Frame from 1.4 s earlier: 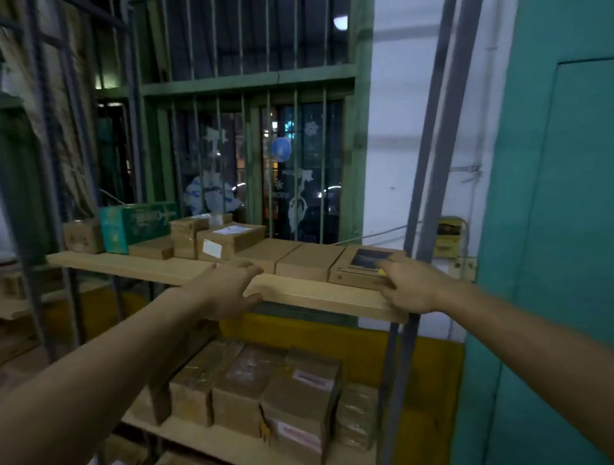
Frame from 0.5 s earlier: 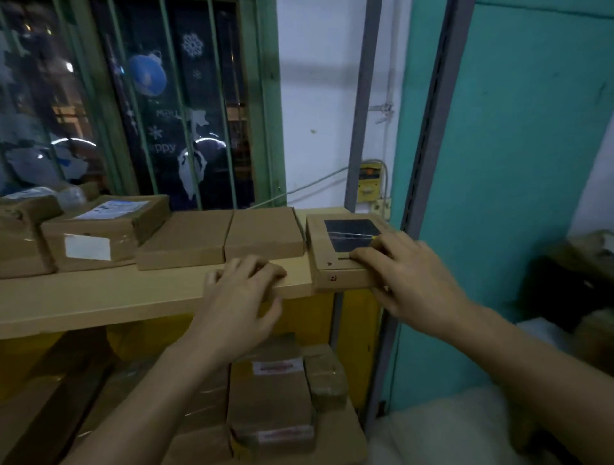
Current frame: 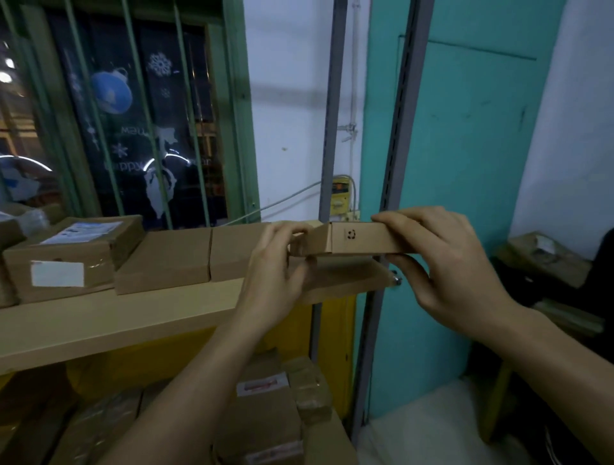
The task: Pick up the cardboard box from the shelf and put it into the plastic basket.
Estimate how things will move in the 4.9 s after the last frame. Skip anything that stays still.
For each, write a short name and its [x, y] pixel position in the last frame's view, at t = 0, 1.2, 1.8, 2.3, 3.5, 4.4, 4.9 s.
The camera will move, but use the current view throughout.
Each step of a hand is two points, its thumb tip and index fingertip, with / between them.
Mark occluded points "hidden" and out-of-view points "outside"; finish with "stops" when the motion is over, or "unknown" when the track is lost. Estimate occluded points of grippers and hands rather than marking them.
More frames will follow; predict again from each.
Wacom cardboard box: [347, 240] [336, 192] [90, 354] hidden hidden hidden hidden
left hand: [312, 258]/[315, 225] [259, 209]/[244, 190] outside unknown
right hand: [394, 252]/[379, 216] [428, 171]/[435, 149] [227, 320]/[194, 271] unknown

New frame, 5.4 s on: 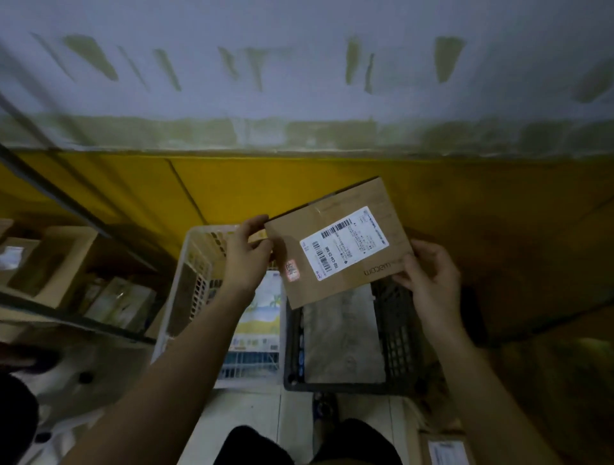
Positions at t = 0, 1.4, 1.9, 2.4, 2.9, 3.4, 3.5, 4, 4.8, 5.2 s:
Wacom cardboard box: [339, 243] [333, 277] [333, 279] [331, 280] [331, 280] hidden hidden hidden hidden hidden
left hand: [268, 237]/[265, 215] [296, 278]/[293, 249] [299, 276]/[292, 249] [297, 275]/[295, 244] [323, 218]/[348, 181] unknown
right hand: [405, 254]/[410, 244] [351, 291]/[351, 284] [351, 299]/[350, 289] [361, 285]/[364, 267] [416, 267]/[436, 246] unknown

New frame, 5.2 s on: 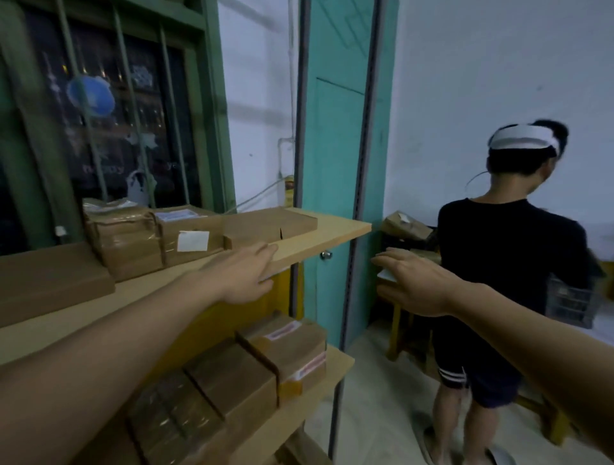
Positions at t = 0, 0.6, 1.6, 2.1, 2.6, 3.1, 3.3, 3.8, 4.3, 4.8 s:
flat cardboard box with faded label: [288, 222] [288, 222] [303, 228] [318, 223] [322, 208] [321, 209] [319, 211] [312, 224] [303, 325] hidden
left hand: [278, 277]/[280, 240] [306, 230]/[287, 215] [336, 240]/[308, 219] [343, 223]/[337, 212] [350, 214]/[350, 220] [345, 229]/[340, 215] [345, 232]/[337, 216] [338, 244]/[329, 229] [356, 392]/[345, 395] unknown
right hand: [375, 285]/[371, 254] [337, 235]/[327, 222] [334, 225]/[320, 225] [341, 222]/[338, 194] [345, 202]/[347, 184] [346, 196]/[347, 181] [345, 196]/[343, 180] [338, 201]/[331, 182] [327, 268]/[311, 238] outside

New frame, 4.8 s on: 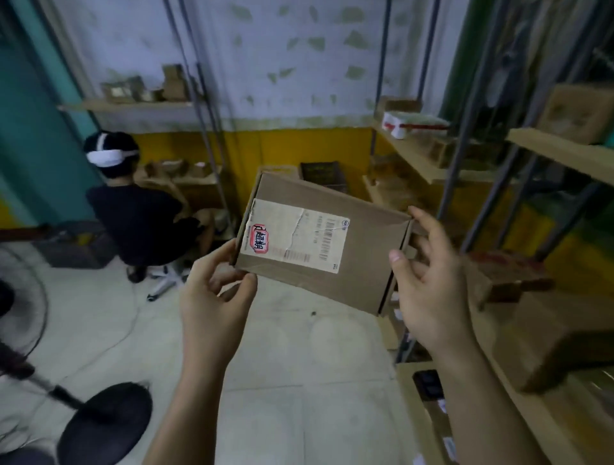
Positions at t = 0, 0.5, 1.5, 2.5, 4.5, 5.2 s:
flat cardboard box with faded label: [323, 243] [293, 187] [309, 127] [289, 115] [313, 192] [312, 190]
left hand: [254, 276]/[238, 240] [256, 205]/[242, 185] [284, 136]/[278, 125] [276, 115]/[272, 110] [302, 180]/[294, 176] [303, 172]/[295, 171]
right hand: [393, 250]/[409, 208] [332, 187]/[339, 159] [329, 127]/[334, 111] [305, 112]/[305, 104] [322, 189]/[322, 189] [317, 175]/[319, 176]

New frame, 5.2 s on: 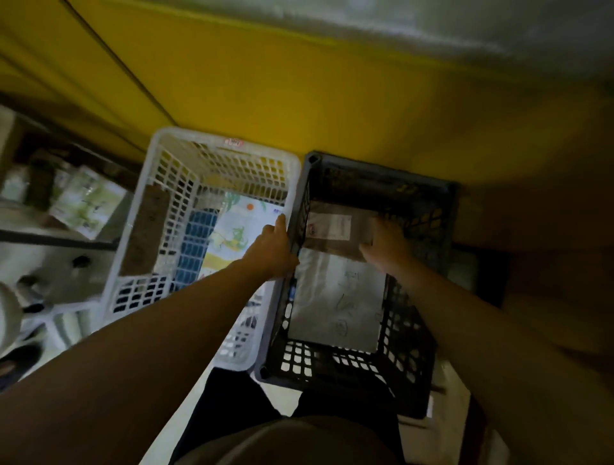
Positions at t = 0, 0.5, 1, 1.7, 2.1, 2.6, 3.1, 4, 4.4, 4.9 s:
left hand: [299, 256]/[279, 214] [248, 226]/[275, 158] unknown
right hand: [358, 244]/[368, 225] [390, 254]/[426, 214] unknown

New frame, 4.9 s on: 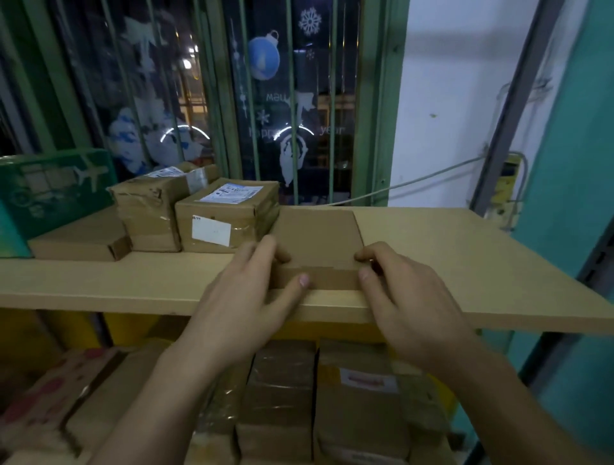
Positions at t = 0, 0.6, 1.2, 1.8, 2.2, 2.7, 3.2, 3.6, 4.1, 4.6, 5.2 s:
flat cardboard box with two red-edged stickers: [317, 247] [356, 229] [373, 191] [383, 201] [375, 208] [239, 258] outside outside hidden hidden hidden
left hand: [309, 275]/[293, 261] [302, 279]/[309, 250] [377, 266]/[380, 217] [321, 247]/[314, 205] [311, 238]/[273, 185] [91, 279]/[69, 251] outside unknown
right hand: [358, 264]/[352, 253] [422, 276]/[427, 234] [398, 269]/[393, 239] [422, 269]/[470, 209] [420, 281]/[444, 221] [333, 330]/[349, 276] [91, 416]/[91, 377] outside unknown

